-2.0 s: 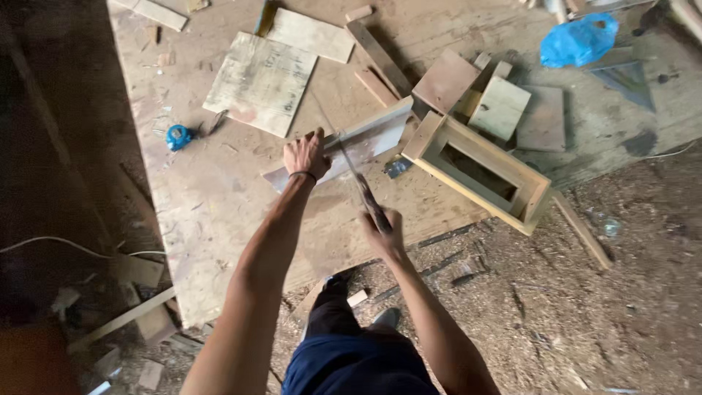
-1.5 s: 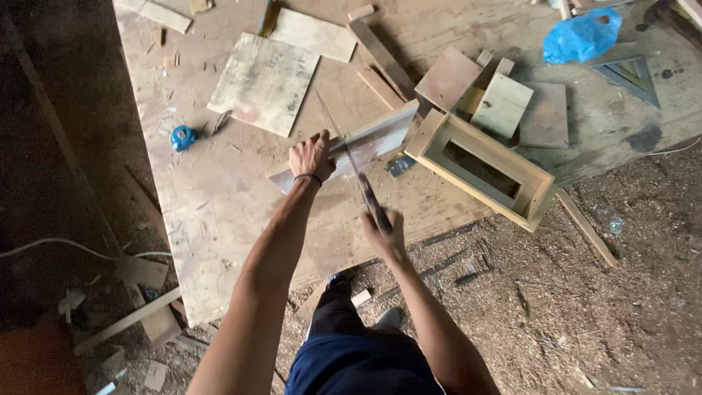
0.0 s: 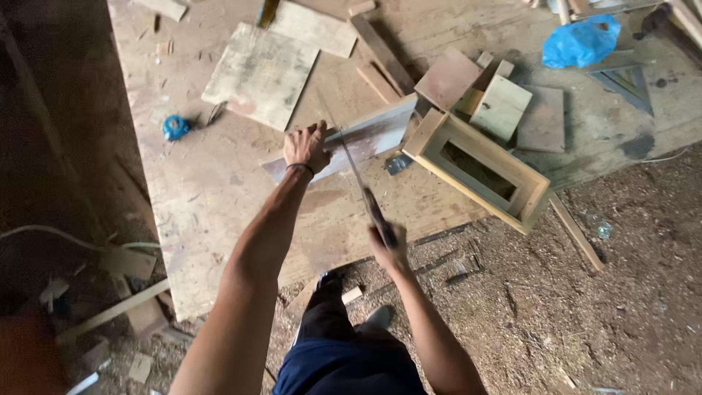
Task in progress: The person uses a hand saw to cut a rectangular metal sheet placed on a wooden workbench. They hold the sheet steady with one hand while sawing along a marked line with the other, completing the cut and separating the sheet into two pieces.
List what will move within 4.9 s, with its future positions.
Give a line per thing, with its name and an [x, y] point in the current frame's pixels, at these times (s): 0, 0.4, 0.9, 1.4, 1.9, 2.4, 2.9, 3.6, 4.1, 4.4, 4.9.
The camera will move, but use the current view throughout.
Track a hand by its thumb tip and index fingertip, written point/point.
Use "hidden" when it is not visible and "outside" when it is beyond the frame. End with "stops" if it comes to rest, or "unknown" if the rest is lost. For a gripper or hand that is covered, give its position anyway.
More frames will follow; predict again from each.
hand saw with brown wooden handle: [358, 179] [347, 152] [365, 206] [347, 155] [350, 169] [359, 191] [348, 185] [348, 156] [338, 147] [344, 150] [358, 201]
white rectangular sheet with reddish-brown patch: [344, 143] [344, 146] [338, 147] [342, 148] [340, 152] [337, 153] [329, 157] [334, 140] [331, 139] [338, 142] [328, 145]
left hand: [329, 154]/[323, 129] [328, 157]/[321, 132] [327, 157]/[318, 132] [326, 158]/[321, 138] [327, 159]/[320, 137] [329, 160]/[319, 140] [327, 165]/[311, 147] [322, 154]/[311, 132] [318, 156]/[309, 135] [320, 154]/[313, 134] [317, 156]/[305, 131]
right hand: [369, 228]/[371, 237] [355, 203]/[359, 210] [378, 266]/[385, 280] [355, 201]/[359, 211] [356, 219]/[360, 228] [372, 247]/[377, 260] [359, 240]/[366, 254] [359, 201]/[366, 215] [348, 186]/[355, 199] [352, 191]/[358, 204] [378, 256]/[381, 268]

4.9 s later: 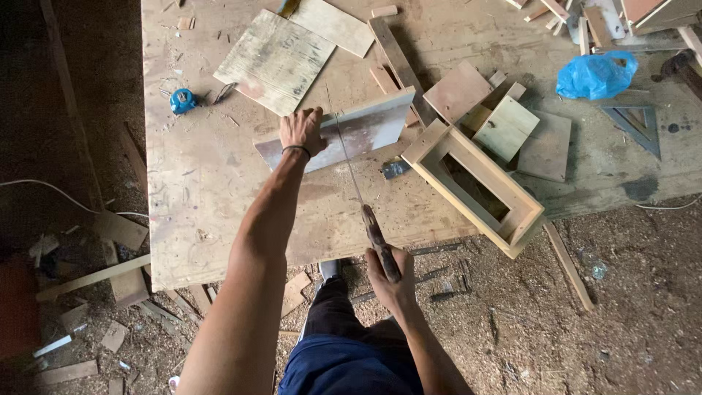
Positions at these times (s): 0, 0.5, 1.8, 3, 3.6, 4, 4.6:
hand saw with brown wooden handle: [358, 192] [358, 191] [354, 148] [367, 171] [367, 153] [362, 118] [387, 120]
white rectangular sheet with reddish-brown patch: [338, 133] [342, 132] [343, 131] [338, 119] [333, 115] [347, 129] [356, 169]
left hand: [325, 142]/[317, 115] [326, 140]/[325, 112] [323, 139]/[323, 114] [326, 129]/[317, 102] [319, 128]/[313, 103] [323, 133]/[326, 110] [352, 189]/[358, 177]
right hand: [369, 250]/[369, 262] [363, 244]/[363, 251] [361, 175]/[363, 194] [376, 221]/[376, 231] [380, 191]/[384, 205] [384, 139]/[378, 146] [407, 117]/[412, 134]

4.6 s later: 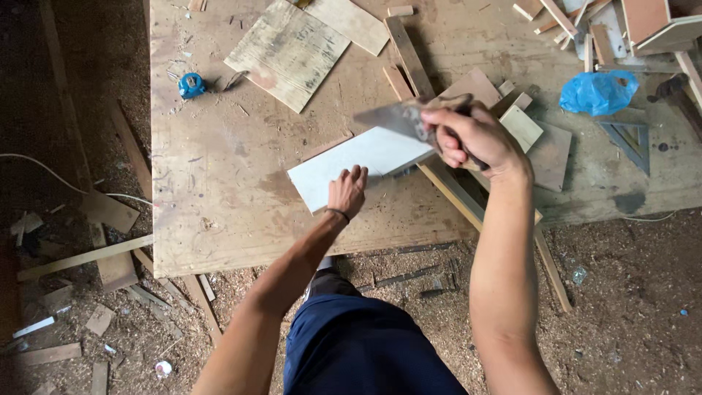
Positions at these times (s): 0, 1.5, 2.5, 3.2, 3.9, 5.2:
hand saw with brown wooden handle: [408, 117] [369, 120] [372, 137] [382, 165] [358, 145] [363, 172]
white rectangular sheet with reddish-brown patch: [360, 163] [346, 115] [344, 112] [342, 112] [339, 113] [344, 121]
left hand: [355, 184]/[362, 171] [334, 125]/[324, 105] [328, 122]/[321, 103] [326, 120]/[321, 101] [324, 127]/[318, 98] [327, 132]/[322, 108]
right hand: [429, 116]/[432, 132] [377, 178]/[392, 192] [386, 194]/[400, 208] [395, 202]/[393, 207] [366, 185]/[365, 195] [367, 220]/[371, 232]

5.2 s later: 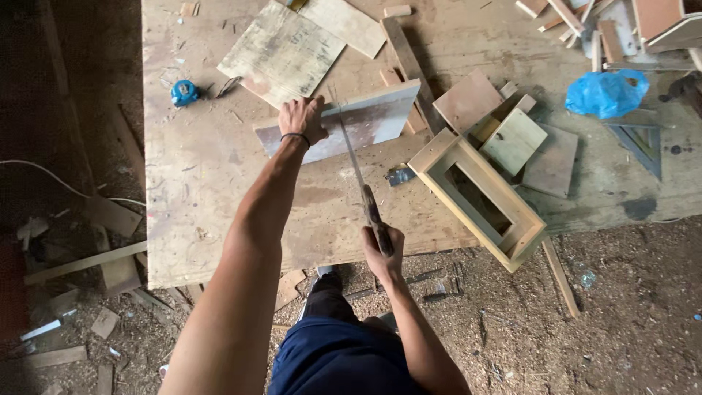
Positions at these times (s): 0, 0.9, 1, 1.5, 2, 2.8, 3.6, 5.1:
hand saw with brown wooden handle: [360, 178] [357, 156] [353, 138] [349, 156] [358, 181] [363, 174] [368, 170] [374, 152]
white rectangular sheet with reddish-brown patch: [341, 123] [349, 129] [351, 127] [340, 127] [340, 120] [341, 114] [342, 112] [350, 144]
left hand: [324, 134]/[319, 110] [330, 136]/[327, 111] [331, 137]/[328, 108] [320, 134]/[320, 111] [323, 128]/[318, 102] [327, 128]/[317, 97] [325, 124]/[317, 92] [330, 153]/[331, 129]
right hand: [364, 228]/[368, 240] [360, 200]/[363, 214] [354, 181]/[359, 196] [351, 198]/[353, 209] [363, 227]/[365, 237] [373, 224]/[373, 235] [374, 223]/[377, 230] [390, 166]/[401, 185]

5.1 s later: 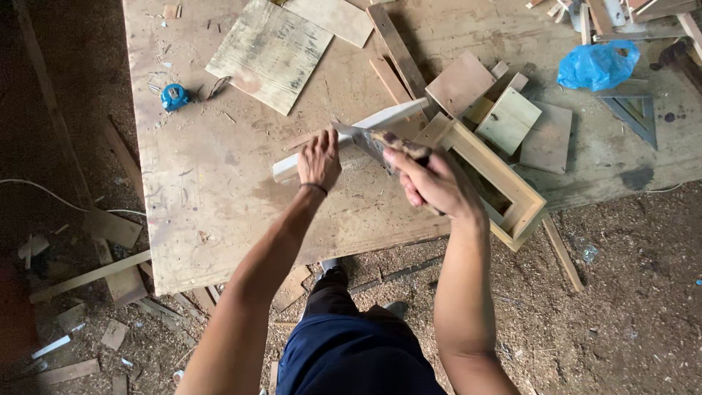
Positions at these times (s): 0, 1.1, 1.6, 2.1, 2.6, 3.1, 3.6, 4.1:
hand saw with brown wooden handle: [375, 144] [372, 108] [395, 108] [416, 114] [358, 146] [373, 173] [373, 211] [379, 220]
white rectangular sheet with reddish-brown patch: [349, 140] [335, 106] [347, 122] [341, 117] [329, 159] [348, 182] [357, 212] [359, 216]
left hand: [329, 150]/[330, 126] [326, 94]/[306, 79] [307, 102]/[294, 128] [291, 114]/[293, 137] [322, 121]/[300, 132] [335, 150]/[319, 160] [348, 178]/[331, 185] [340, 194]/[333, 182]
right hand: [391, 157]/[403, 175] [386, 176]/[395, 190] [396, 171]/[396, 182] [393, 168]/[401, 186] [359, 196]/[365, 208] [371, 223]/[379, 239] [372, 249]/[378, 261] [379, 261]/[384, 275]

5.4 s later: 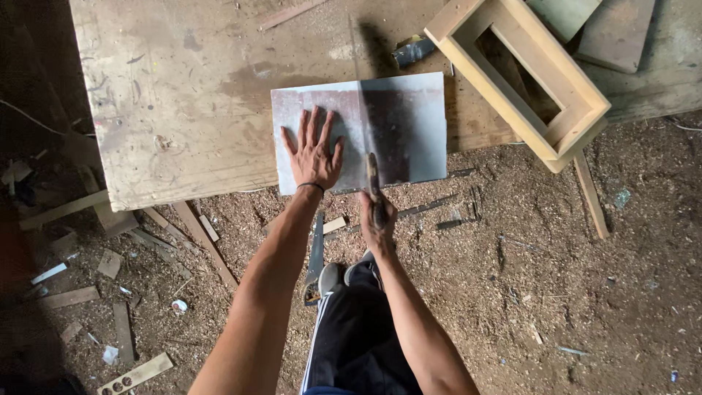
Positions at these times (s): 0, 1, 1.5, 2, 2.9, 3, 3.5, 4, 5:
hand saw with brown wooden handle: [367, 140] [369, 185] [370, 221] [364, 179] [358, 190] [354, 180] [356, 156] [363, 169] [361, 158]
white rectangular sheet with reddish-brown patch: [361, 133] [353, 115] [344, 106] [343, 53] [342, 57] [336, 65] [341, 58] [351, 45] [348, 44]
left hand: [340, 140]/[330, 111] [335, 128]/[323, 95] [340, 165]/[329, 128] [344, 122]/[338, 90] [342, 133]/[336, 96] [335, 141]/[330, 104] [341, 132]/[333, 97] [348, 122]/[342, 86] [345, 117]/[341, 86]
right hand: [363, 193]/[361, 202] [367, 247]/[370, 252] [372, 280]/[373, 288] [363, 228]/[363, 235] [351, 244]/[351, 252] [352, 237]/[352, 245] [350, 212]/[349, 220] [356, 232]/[357, 231] [355, 220]/[354, 224]

